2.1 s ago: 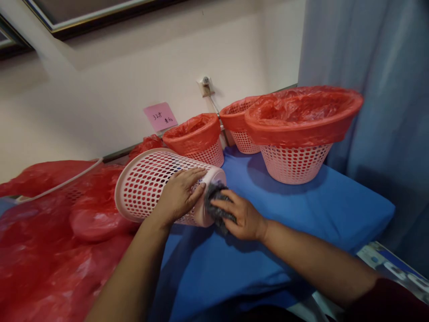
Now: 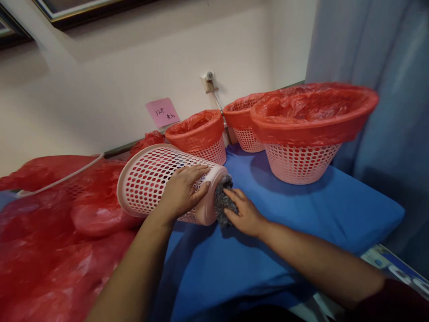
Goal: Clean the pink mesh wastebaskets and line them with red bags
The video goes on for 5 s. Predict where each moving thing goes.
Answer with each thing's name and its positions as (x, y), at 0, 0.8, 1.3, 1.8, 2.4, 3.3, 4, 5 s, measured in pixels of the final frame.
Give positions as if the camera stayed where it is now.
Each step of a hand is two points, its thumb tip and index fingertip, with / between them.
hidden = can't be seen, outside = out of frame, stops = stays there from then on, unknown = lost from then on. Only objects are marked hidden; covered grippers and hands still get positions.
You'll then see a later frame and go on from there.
dark gray scrubbing cloth: (225, 201) (227, 233) (230, 188) (231, 187) (233, 185) (231, 200) (230, 184) (224, 221)
right hand: (229, 209)/(223, 189) (228, 229)/(216, 215) (232, 197)/(226, 180) unknown

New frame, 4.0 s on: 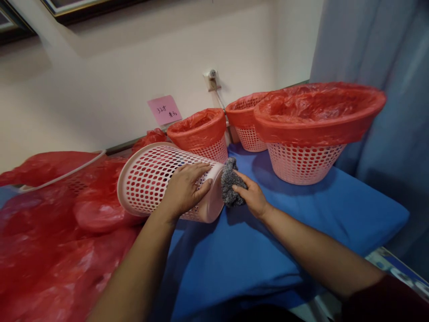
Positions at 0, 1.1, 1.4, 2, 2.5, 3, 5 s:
dark gray scrubbing cloth: (232, 182) (225, 220) (236, 195) (234, 194) (221, 199) (233, 191) hidden
right hand: (232, 188)/(230, 174) (230, 224)/(219, 220) (236, 199)/(231, 188) (233, 197)/(231, 184) (223, 208)/(218, 188) (233, 191)/(227, 181) unknown

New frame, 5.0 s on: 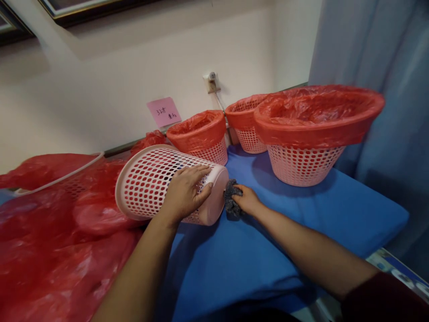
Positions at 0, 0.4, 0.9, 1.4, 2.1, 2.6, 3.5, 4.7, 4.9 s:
dark gray scrubbing cloth: hidden (227, 202) (228, 203) (231, 210) (220, 226) (234, 192) hidden (234, 199) (229, 224)

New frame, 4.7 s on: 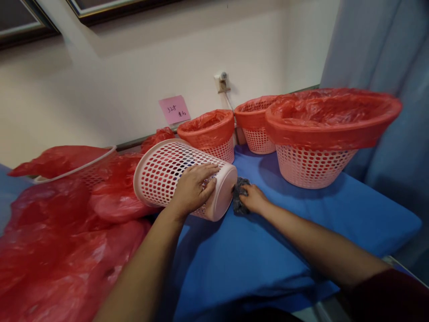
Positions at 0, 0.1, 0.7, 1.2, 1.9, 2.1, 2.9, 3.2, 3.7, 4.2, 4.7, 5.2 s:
pink mesh wastebasket without liner: (184, 179) (185, 179) (186, 177) (185, 177) (186, 176) (184, 176) (188, 174) (189, 174) (188, 185) (193, 196) (194, 196) (199, 190)
dark gray scrubbing cloth: (241, 197) (235, 221) (251, 179) (232, 203) (228, 202) (238, 181) (245, 185) (254, 182) (263, 177) (221, 235) (215, 239) (214, 236)
right hand: (241, 196)/(236, 191) (233, 216)/(228, 211) (249, 173)/(249, 169) (231, 197)/(234, 189) (226, 202)/(230, 189) (236, 185)/(238, 175) (246, 181)/(247, 175) (252, 177)/(252, 172) (265, 170)/(265, 165) (229, 246)/(215, 227) (229, 250)/(210, 232) (224, 243)/(207, 227)

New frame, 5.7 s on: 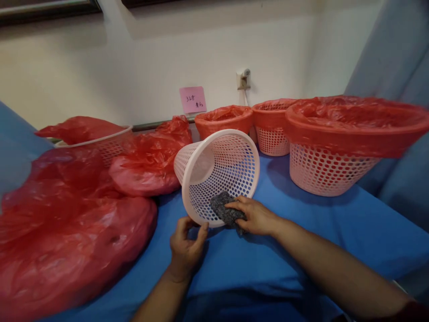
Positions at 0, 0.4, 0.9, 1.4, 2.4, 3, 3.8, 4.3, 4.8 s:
dark gray scrubbing cloth: (228, 211) (240, 194) (233, 201) (224, 209) (224, 208) (222, 210) (246, 183) stops
left hand: (206, 223)/(200, 220) (203, 222)/(201, 222) (212, 223)/(213, 221) (214, 222)/(217, 221) (220, 222)/(221, 220) (214, 220)/(215, 219) (208, 219)/(208, 220) stops
right hand: (239, 221)/(225, 206) (252, 205)/(236, 196) (249, 211)/(232, 200) (242, 218)/(225, 205) (239, 221)/(223, 205) (237, 222)/(222, 205) (257, 196)/(245, 185) stops

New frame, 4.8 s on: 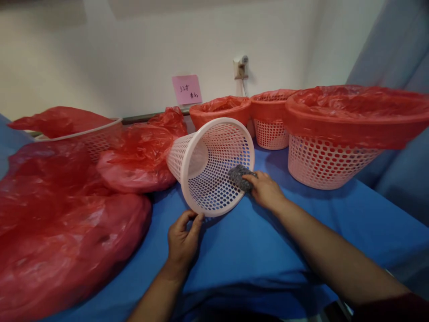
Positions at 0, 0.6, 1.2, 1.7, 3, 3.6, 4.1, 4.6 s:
dark gray scrubbing cloth: (241, 177) (240, 179) (236, 183) (237, 181) (219, 203) stops
left hand: (204, 214)/(205, 217) (206, 215)/(205, 220) (211, 217)/(211, 220) (206, 215)/(207, 219) (214, 217)/(216, 221) (212, 217)/(214, 221) (214, 218)/(216, 223) (221, 222)/(224, 223)
right hand: (253, 191)/(239, 181) (249, 194)/(239, 181) (245, 198)/(235, 183) (246, 196)/(237, 182) (235, 213)/(218, 200) (236, 213)/(221, 199) (236, 217)/(219, 202) (234, 217)/(219, 200)

